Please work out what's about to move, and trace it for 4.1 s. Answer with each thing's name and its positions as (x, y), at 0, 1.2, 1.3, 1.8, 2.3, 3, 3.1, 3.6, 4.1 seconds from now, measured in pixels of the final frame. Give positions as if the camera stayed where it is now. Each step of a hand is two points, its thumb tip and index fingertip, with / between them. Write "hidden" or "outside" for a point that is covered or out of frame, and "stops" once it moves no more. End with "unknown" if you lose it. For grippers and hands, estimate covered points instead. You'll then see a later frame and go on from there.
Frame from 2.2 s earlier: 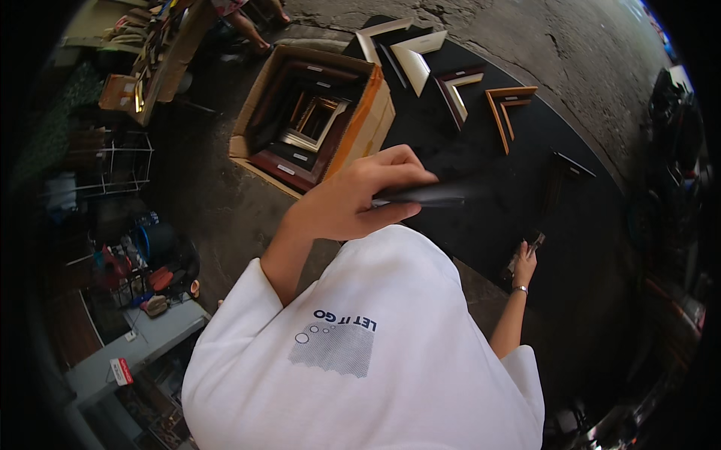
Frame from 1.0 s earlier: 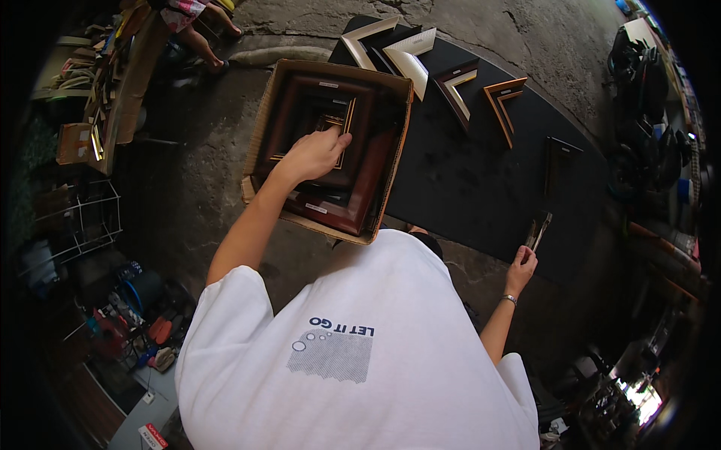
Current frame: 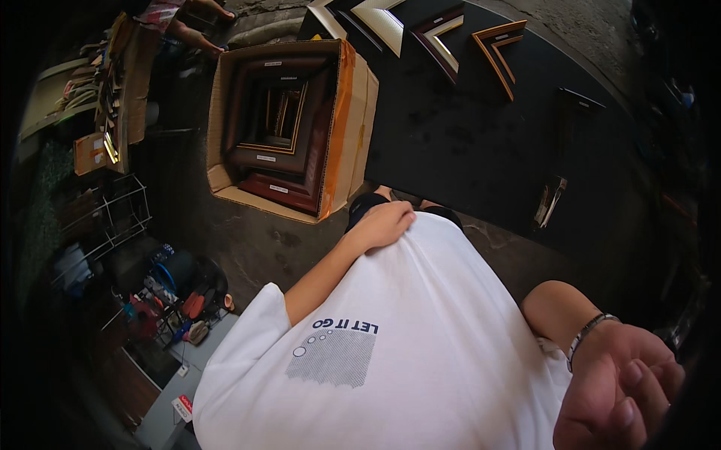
black and orange-gold frame corner: (484, 42) (484, 42) (484, 42) (484, 42) (484, 42) (487, 38) (496, 31) (521, 170) (484, 202)
small black tab: hidden (462, 144) (465, 144) (438, 154) (425, 172) (420, 163) (426, 157) (448, 176) (470, 195)
left hand: (413, 216)/(409, 217) (450, 138)/(458, 143) (459, 137)/(464, 136) (432, 151)/(427, 147) (421, 173)/(418, 168) (416, 163)/(414, 159) (424, 159)/(422, 154) (488, 173)/(485, 164) (467, 203)/(464, 185)
right hand: outside/(612, 446) (470, 144)/(471, 139) (470, 150)/(471, 146) (461, 102)/(469, 97) (431, 68)/(444, 51) (488, 71)/(504, 62) (491, 69)/(506, 56) (512, 192)/(490, 152) (477, 202)/(477, 193)

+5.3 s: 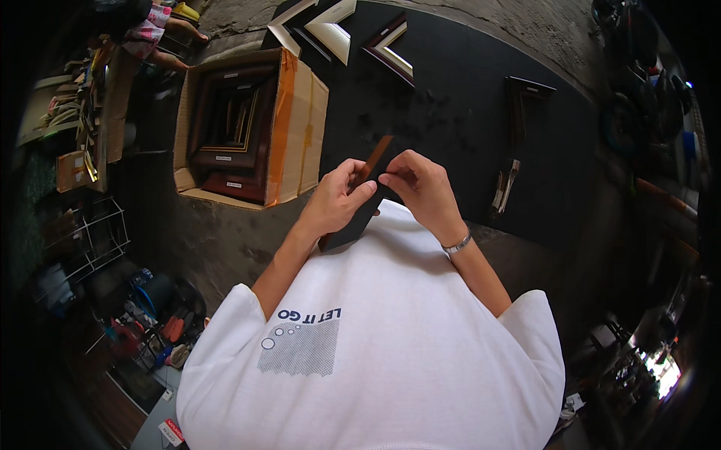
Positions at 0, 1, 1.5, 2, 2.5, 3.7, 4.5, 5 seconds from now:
metal staple gun: (506, 186) (505, 181) (419, 200) (472, 174) (508, 179) stops
black and orange-gold frame corner: (377, 180) (398, 179) (411, 173) (403, 159) (362, 116) (379, 154) (362, 164) (363, 174)
small black tab: (377, 184) hidden hidden hidden (349, 152) (388, 187) (388, 192) (387, 196)
small black tab: hidden hidden hidden hidden hidden (448, 97) (403, 142) (393, 160)
left hand: (374, 182)/(374, 176) (375, 184)/(378, 174) (386, 185)/(384, 168) (385, 179)/(380, 159) (342, 122)/(348, 111) (365, 161)/(361, 148) (381, 155)/(377, 140) (385, 160)/(379, 149)
right hand: (382, 179)/(394, 172) (503, 165)/(503, 179) (426, 218)/(432, 210) (450, 183)/(454, 186) (497, 172)/(501, 184) (446, 98)/(447, 95) (405, 148)/(401, 133) (395, 160)/(404, 153)

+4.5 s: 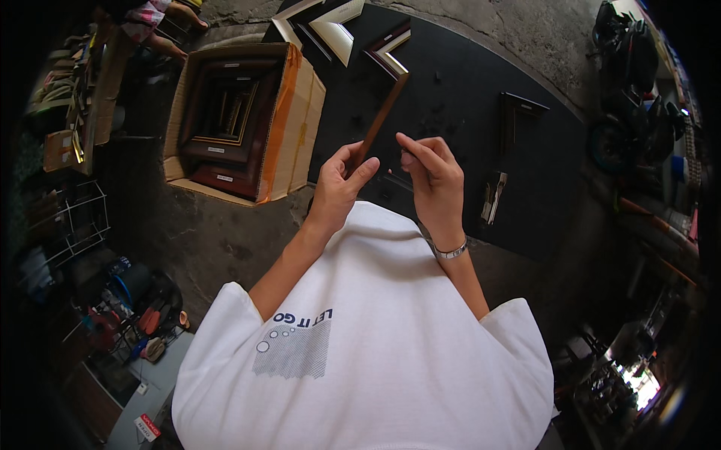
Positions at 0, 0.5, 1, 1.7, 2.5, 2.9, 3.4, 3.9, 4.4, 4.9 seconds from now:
metal staple gun: (493, 198) (493, 198) (493, 198) (492, 191) (418, 201) (421, 203) (455, 185) (504, 192) (503, 201) (500, 187)
black and orange-gold frame corner: (366, 169) (368, 174) (372, 176) (367, 181) (376, 190) (379, 193) (382, 188) (356, 172) (249, 138) (263, 164)
small black tab: (381, 197) (380, 201) (382, 205) (381, 207) hidden hidden (395, 212) hidden hidden hidden
small black tab: (402, 150) (390, 166) (389, 162) (384, 159) hidden hidden hidden hidden hidden hidden
left hand: (378, 160)/(374, 145) (382, 165)/(376, 153) (382, 165)/(377, 155) (377, 165)/(373, 159) (392, 175)/(387, 168) (393, 179)/(389, 168) (395, 169)/(393, 163) (349, 206)/(325, 159) (258, 115)/(235, 111) (278, 153)/(258, 120)
right hand: (403, 155)/(401, 140) (392, 167)/(401, 160) (395, 161)/(403, 160) (489, 194)/(495, 204) (421, 217)/(428, 206) (423, 218)/(432, 211) (439, 194)/(441, 193) (495, 188)/(494, 199) (512, 198)/(517, 204) (467, 180)/(475, 179)

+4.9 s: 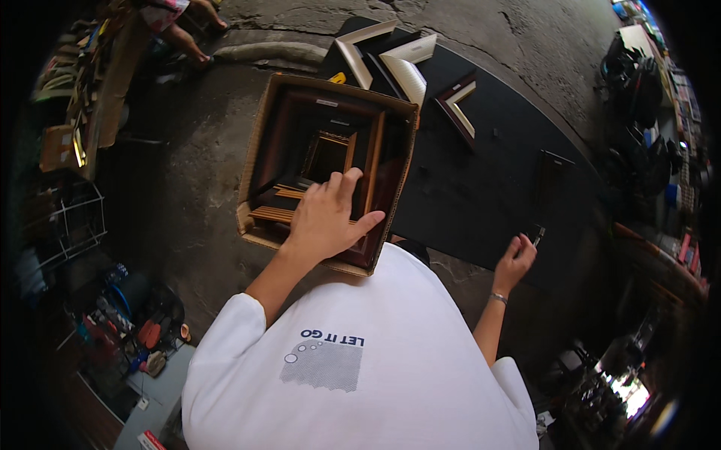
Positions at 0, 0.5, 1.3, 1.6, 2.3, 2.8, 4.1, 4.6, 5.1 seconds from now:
cream white frame corner: (344, 43) (344, 43) (344, 43) (344, 43) (345, 43) (385, 6) (425, 196) (518, 190) (530, 219)
small black tab: hidden hidden hidden hidden hidden hidden hidden (500, 216) (495, 241)
left hand: (379, 214)/(354, 173) (363, 222)/(348, 167) (342, 194)/(319, 164) (393, 254)/(370, 228) (243, 265)/(250, 257) (251, 237)/(251, 222) (430, 229)/(414, 217) (487, 219)/(478, 208) (493, 239)/(489, 233)
right hand: (517, 237)/(522, 235) (447, 126)/(458, 113) (483, 120)/(486, 115) (383, 100)/(389, 94) (356, 80)/(364, 73) (398, 66)/(406, 57) (417, 188)/(420, 185) (501, 233)/(507, 222) (502, 253)/(503, 246)

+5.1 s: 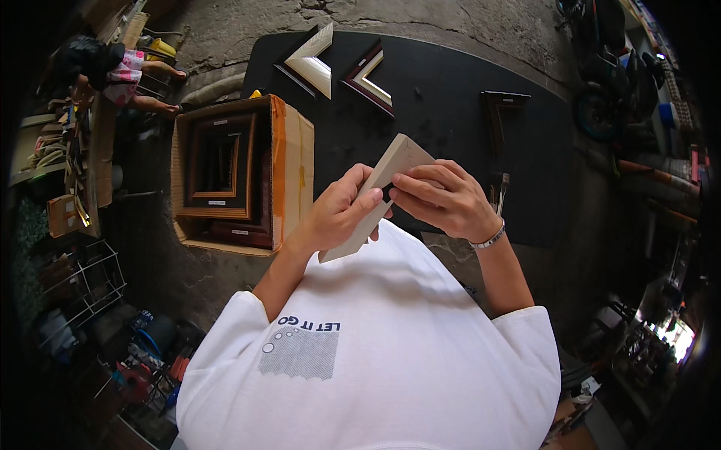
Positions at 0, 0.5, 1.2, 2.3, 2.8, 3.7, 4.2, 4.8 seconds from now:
metal staple gun: (500, 193) (500, 193) (496, 193) (476, 201) (494, 191) (494, 199) stops
cream white frame corner: (402, 152) (449, 162) (469, 168) (410, 151) (329, 158) (373, 203) (368, 223) (355, 237)
small black tab: (386, 192) (408, 197) (423, 199) (394, 183) (338, 177) (386, 211) (392, 227) (383, 241)
small black tab: hidden hidden hidden hidden hidden (432, 152) (383, 185) (385, 187)
left hand: (378, 190)/(384, 186) (400, 197)/(401, 194) (419, 199)/(418, 199) (388, 189)/(385, 183) (298, 148)/(325, 133) (340, 183)/(351, 163) (365, 182)/(373, 173) (377, 196)/(381, 188)
right hand: (407, 204)/(395, 195) (447, 198)/(447, 182) (488, 192)/(494, 202) (449, 209)/(457, 200) (483, 190)/(490, 201) (428, 144)/(433, 142) (396, 199)/(390, 188) (404, 203)/(389, 195)

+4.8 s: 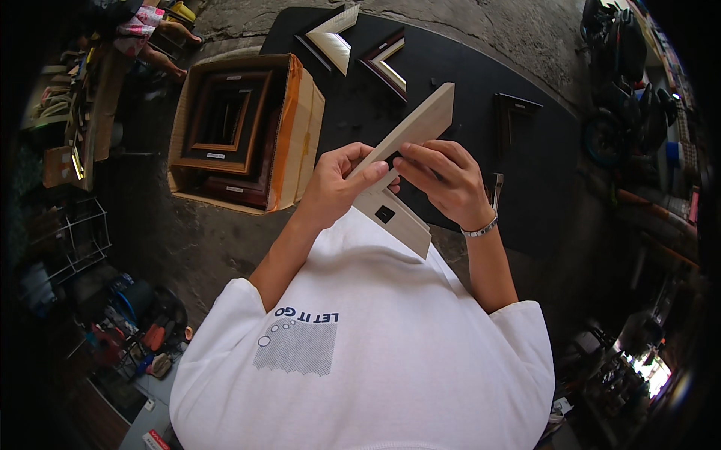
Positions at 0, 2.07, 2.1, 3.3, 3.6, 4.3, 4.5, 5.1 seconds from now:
metal staple gun: (497, 193) (446, 183) (459, 182) (491, 186) stops
cream white frame corner: (363, 191) (397, 184) (399, 186) (269, 182) (271, 189) (267, 203) (257, 190) (257, 190)
small black tab: (384, 214) (414, 204) (416, 206) hidden hidden hidden hidden hidden
small black tab: (393, 159) (426, 161) (430, 161) hidden hidden hidden hidden hidden
left hand: (385, 165)/(388, 160) (422, 163)/(418, 163) (424, 163)/(421, 164) (285, 168)/(265, 156) (288, 197)/(276, 168) (256, 189)/(248, 164) (251, 181)/(245, 165) (352, 176)/(351, 172)
right hand: (410, 179)/(397, 166) (443, 193)/(454, 192) (444, 190)/(455, 192) (487, 170)/(497, 169) (370, 135)/(380, 120) (354, 119)/(355, 106) (404, 91)/(406, 87) (359, 98)/(357, 97)

